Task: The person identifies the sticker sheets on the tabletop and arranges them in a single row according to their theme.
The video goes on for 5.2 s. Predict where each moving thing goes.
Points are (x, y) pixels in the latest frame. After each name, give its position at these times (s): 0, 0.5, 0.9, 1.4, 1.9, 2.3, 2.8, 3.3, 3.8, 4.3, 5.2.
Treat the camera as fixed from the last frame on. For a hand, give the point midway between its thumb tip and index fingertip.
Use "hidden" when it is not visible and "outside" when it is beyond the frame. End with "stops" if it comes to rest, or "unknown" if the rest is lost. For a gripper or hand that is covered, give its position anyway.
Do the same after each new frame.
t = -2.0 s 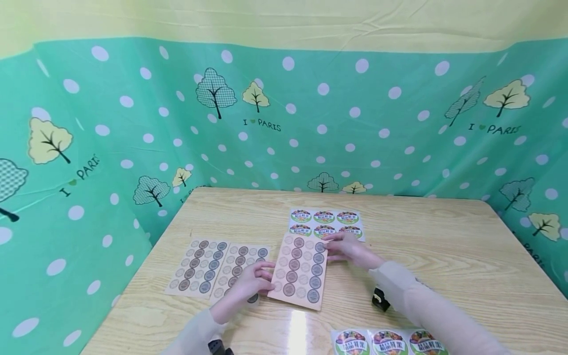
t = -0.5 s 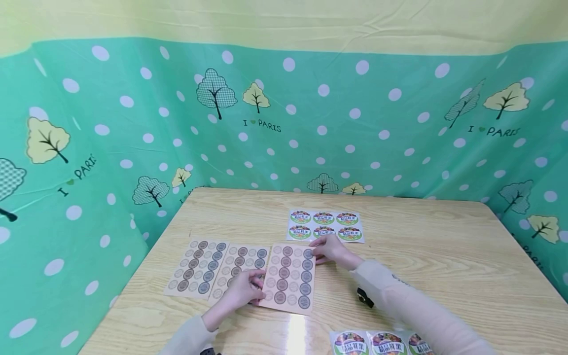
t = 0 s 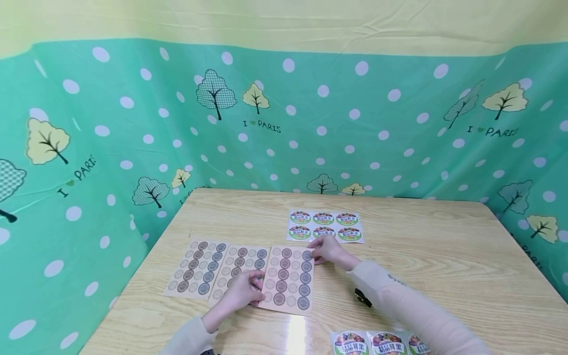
left hand: (260, 288) (261, 290) (261, 289) (267, 283) (275, 283) (284, 282) (296, 286) (312, 291) (326, 301) (337, 312) (346, 327)
right hand: (307, 254) (305, 255) (305, 255) (313, 255) (328, 256) (340, 259) (353, 265) (366, 276) (384, 290) (398, 304) (412, 325)

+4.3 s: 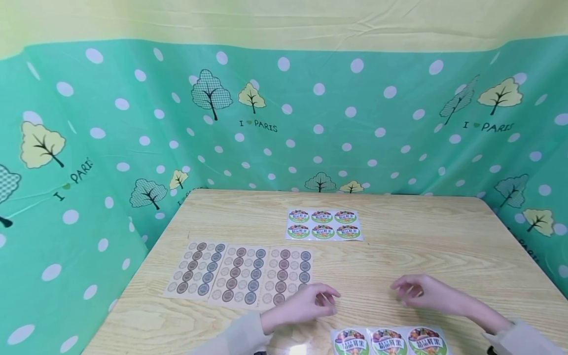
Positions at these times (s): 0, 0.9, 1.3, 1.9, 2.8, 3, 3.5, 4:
left hand: (336, 309) (345, 324) (347, 328) (348, 334) (348, 346) (348, 347) (348, 347) (348, 341)
right hand: (396, 301) (411, 321) (413, 327) (416, 333) (417, 340) stops

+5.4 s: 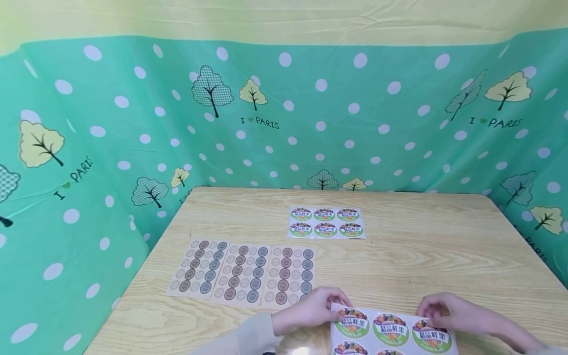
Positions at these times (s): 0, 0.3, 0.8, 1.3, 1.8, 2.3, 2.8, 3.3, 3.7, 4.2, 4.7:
white sheet of oval fruit stickers: (391, 346) (388, 337) (380, 323) (375, 309) (372, 300) (368, 295) (365, 291) stops
left hand: (345, 317) (342, 309) (337, 295) (332, 283) (330, 276) (328, 271) stops
right hand: (425, 325) (420, 313) (413, 300) (406, 288) (400, 280) (395, 275) (392, 273) stops

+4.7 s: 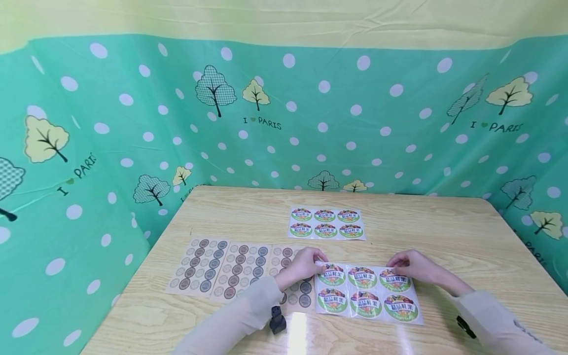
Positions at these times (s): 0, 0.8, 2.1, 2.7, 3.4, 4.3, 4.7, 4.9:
left hand: (324, 270) (321, 263) (294, 236) (290, 228) (288, 222) stops
right hand: (390, 273) (387, 268) (367, 242) (361, 230) (360, 219) stops

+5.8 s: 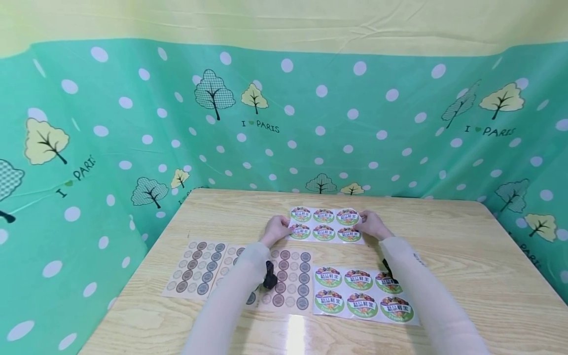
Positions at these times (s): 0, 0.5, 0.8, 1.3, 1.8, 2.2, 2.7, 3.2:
white sheet of oval fruit stickers: (324, 225) (326, 219) (328, 219) (332, 221) (339, 225) (345, 228) (356, 235) (370, 242)
left hand: (288, 230) (290, 224) (290, 225) (294, 227) (298, 230) (303, 233) (313, 240) (326, 247)
right hand: (354, 224) (361, 217) (364, 218) (369, 219) (377, 223) (384, 228) (396, 235) (413, 242)

